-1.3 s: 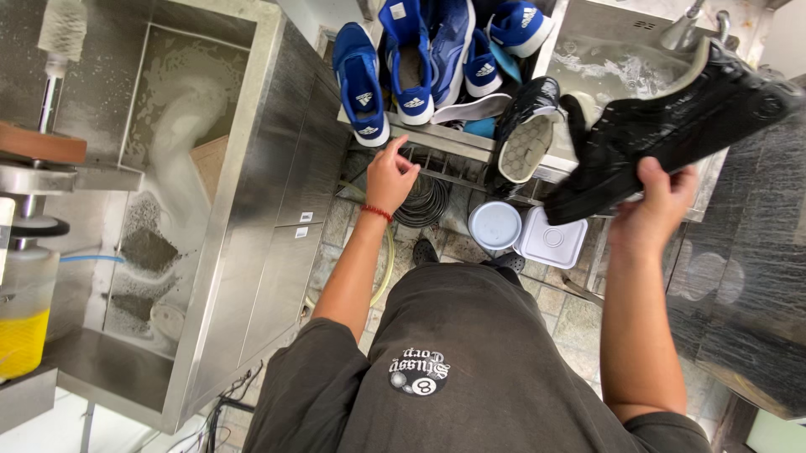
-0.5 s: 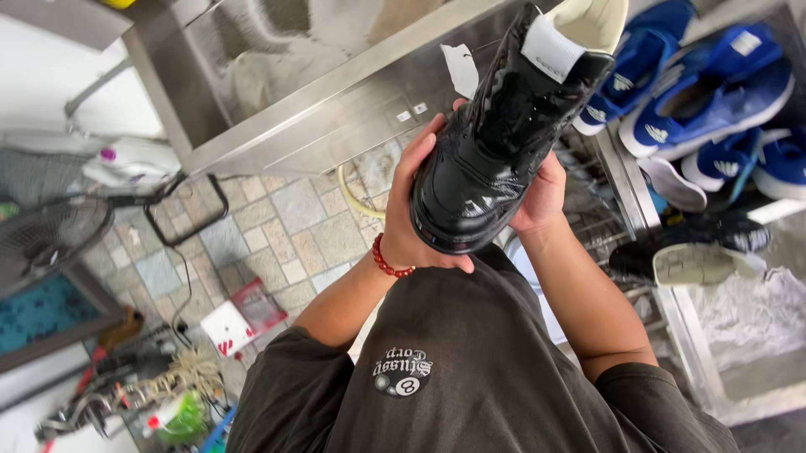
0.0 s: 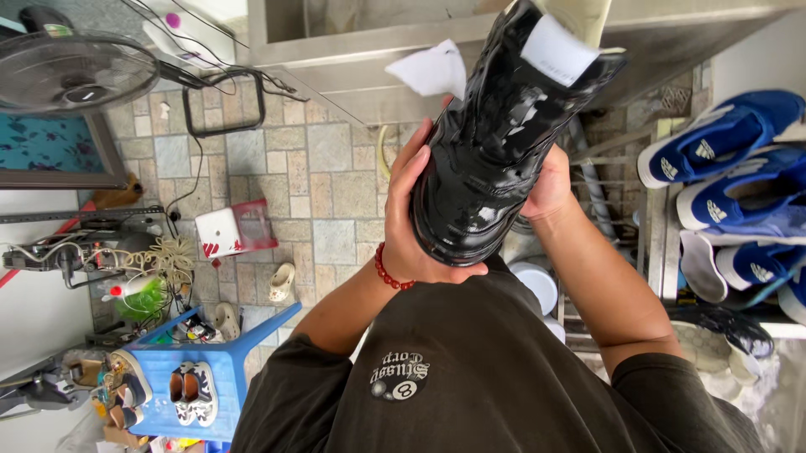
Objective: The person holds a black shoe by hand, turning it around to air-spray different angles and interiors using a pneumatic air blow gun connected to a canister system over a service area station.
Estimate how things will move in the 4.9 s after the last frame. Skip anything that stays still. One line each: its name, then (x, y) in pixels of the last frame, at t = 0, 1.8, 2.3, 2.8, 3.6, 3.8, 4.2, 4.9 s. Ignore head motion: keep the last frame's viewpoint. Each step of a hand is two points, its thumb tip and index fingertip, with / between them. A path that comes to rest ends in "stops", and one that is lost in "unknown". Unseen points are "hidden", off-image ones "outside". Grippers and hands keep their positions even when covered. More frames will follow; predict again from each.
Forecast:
black leather sneaker with paper tag: (504, 138) (221, 10) outside outside outside outside outside outside
blue spray gun with white canister: hidden hidden hidden outside (476, 113) (464, 118) (449, 120) (408, 116)
left hand: (486, 268)/(422, 149) (188, 34)/(226, 11) outside outside outside outside outside outside
right hand: (524, 125)/(478, 105) outside outside (421, 20)/outside (451, 147)/(472, 130) (441, 152)/(464, 129) (423, 156)/(448, 135) (386, 149)/(411, 128)

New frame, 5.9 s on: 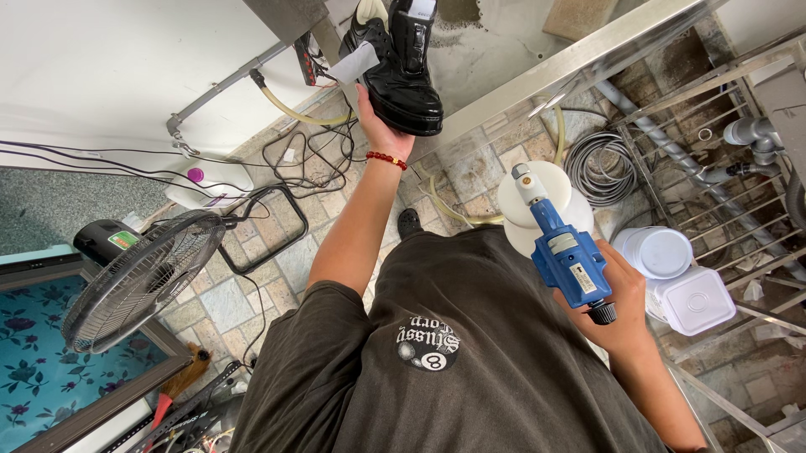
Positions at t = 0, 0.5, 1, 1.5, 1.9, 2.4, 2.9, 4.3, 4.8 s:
black leather sneaker with paper tag: (397, 67) (394, 69) (394, 70) (393, 71) (393, 72) (393, 72) (393, 71) (389, 72) (366, 48)
blue spray gun with white canister: (559, 242) (563, 244) (560, 242) (567, 239) (566, 239) (566, 236) (574, 232) (586, 222) (594, 242)
left hand: (355, 88)/(387, 70) (356, 85)/(385, 69) (355, 86)/(385, 70) (356, 87)/(381, 72) (355, 89)/(382, 74) (355, 87)/(385, 72) (354, 88)/(384, 72) (352, 86)/(378, 71) (336, 66)/(358, 53)
right hand: (560, 291)/(570, 257) (563, 293)/(573, 262) (562, 289)/(571, 262) (565, 290)/(575, 251) (564, 290)/(575, 254) (566, 286)/(575, 254) (570, 283)/(581, 254) (574, 271)/(595, 240) (585, 296)/(608, 271)

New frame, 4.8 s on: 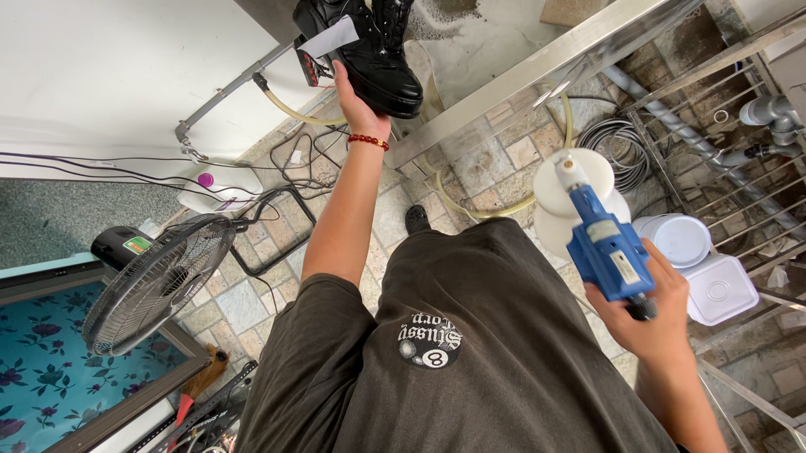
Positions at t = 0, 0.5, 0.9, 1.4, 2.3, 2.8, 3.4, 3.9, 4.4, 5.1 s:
black leather sneaker with paper tag: (363, 48) (370, 50) (373, 53) (375, 43) (381, 51) (379, 53) (382, 54) (383, 60) (416, 80) (432, 99)
blue spray gun with white canister: (600, 233) (610, 272) (603, 255) (587, 202) (576, 205) (568, 209) (574, 206) (583, 216) (620, 246) (619, 309)
left hand: (334, 67)/(356, 53) (339, 66)/(361, 53) (342, 67)/(366, 55) (347, 62)/(361, 52) (358, 67)/(361, 55) (357, 67)/(358, 55) (359, 69)/(360, 53) (348, 74)/(376, 61) (367, 83)/(414, 67) (383, 88)/(424, 80)
right hand: (592, 288)/(615, 262) (605, 325)/(624, 286) (596, 307)/(609, 265) (585, 262)/(595, 231) (581, 261)/(589, 226) (577, 265)/(592, 231) (577, 263)/(588, 229) (580, 271)/(594, 241) (584, 286)/(594, 264) (588, 323)/(611, 290)

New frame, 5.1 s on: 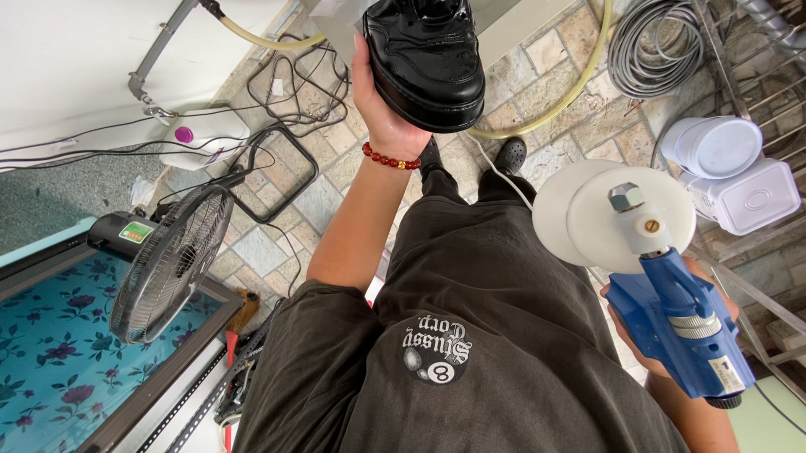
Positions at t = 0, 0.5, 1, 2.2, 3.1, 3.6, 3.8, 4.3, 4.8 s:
black leather sneaker with paper tag: (422, 48) (425, 50) (423, 50) (419, 45) (411, 39) (402, 19) (395, 13) outside outside
blue spray gun with white canister: (657, 283) (653, 287) (651, 283) (664, 269) (662, 271) (677, 278) (674, 273) (683, 257) (653, 162)
left hand: (357, 42)/(408, 23) (359, 46)/(411, 25) (358, 50)/(411, 26) (360, 51)/(412, 29) (353, 51)/(400, 24) (347, 37)/(388, 8) (343, 32)/(380, 2) (338, 17)/outside outside
right hand: (620, 297)/(649, 262) (614, 299)/(644, 264) (609, 300)/(641, 264) (613, 293)/(647, 264) (615, 300)/(656, 262) (623, 307)/(666, 270) (625, 308)/(664, 268) (637, 301)/(664, 260) (639, 230)/(655, 200)

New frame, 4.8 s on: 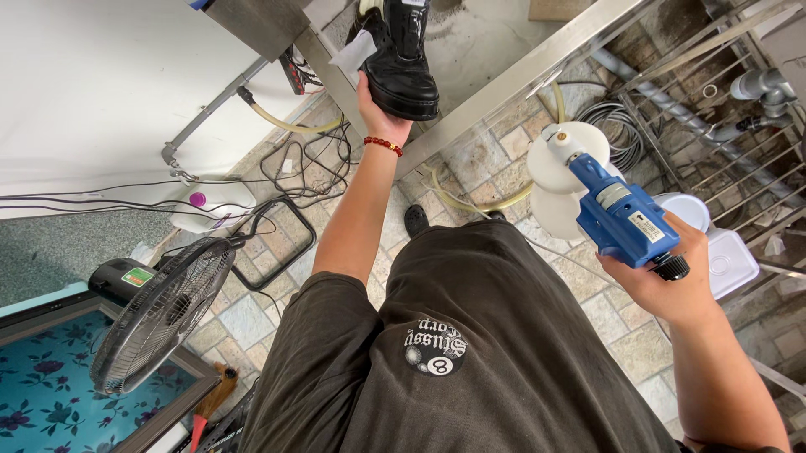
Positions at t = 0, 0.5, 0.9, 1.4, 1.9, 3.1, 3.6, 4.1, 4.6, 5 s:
black leather sneaker with paper tag: (395, 53) (393, 54) (394, 59) (389, 62) (391, 67) (392, 69) (393, 67) (392, 68) stops
blue spray gun with white canister: (607, 201) (612, 210) (618, 217) (620, 218) (618, 220) (621, 217) (615, 220) (621, 214) (618, 215) (610, 218)
left hand: (358, 75)/(388, 60) (354, 77)/(384, 64) (357, 78)/(385, 67) (359, 81)/(383, 73) stops
right hand: (604, 258)/(613, 232) (611, 268)/(616, 242) (616, 276)/(623, 241) (621, 277)/(626, 242) (618, 279)/(623, 246) (618, 275)/(625, 247) (614, 276)/(622, 248) (615, 271)/(624, 243) (616, 275)/(623, 243) (611, 273)/(619, 239)

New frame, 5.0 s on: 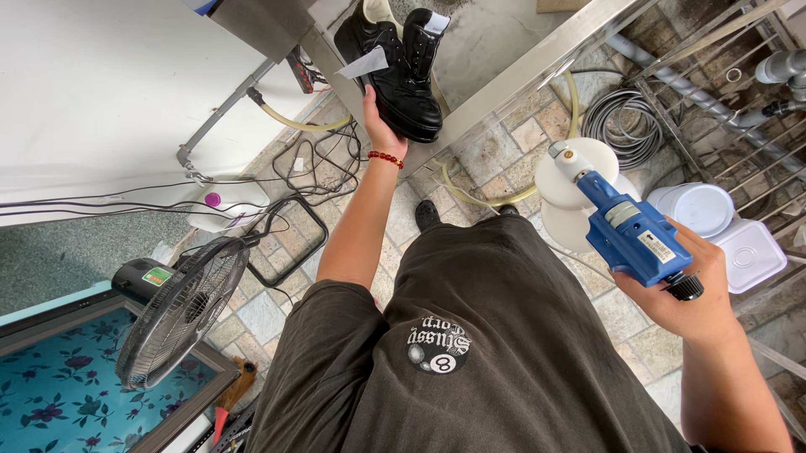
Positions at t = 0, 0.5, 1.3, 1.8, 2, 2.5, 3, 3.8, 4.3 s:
black leather sneaker with paper tag: (393, 73) (391, 70) (394, 72) (362, 66) (363, 82) (366, 80) (371, 74) stops
blue spray gun with white canister: (617, 216) (621, 215) (635, 221) (627, 220) (634, 219) (627, 237) (610, 261) (608, 235) (609, 230)
left hand: (365, 88)/(384, 76) (361, 90)/(384, 77) (354, 90)/(385, 71) (401, 112)/(386, 92) (396, 109)/(357, 89) (381, 81)/(329, 71) (383, 84)/(341, 67) stops
right hand: (619, 273)/(626, 238) (620, 276)/(630, 242) (614, 272)/(628, 255) (609, 271)/(626, 251) (610, 271)/(628, 253) (615, 289)/(634, 248) (607, 314)/(624, 271) (604, 292)/(616, 254) (606, 286)/(618, 245)

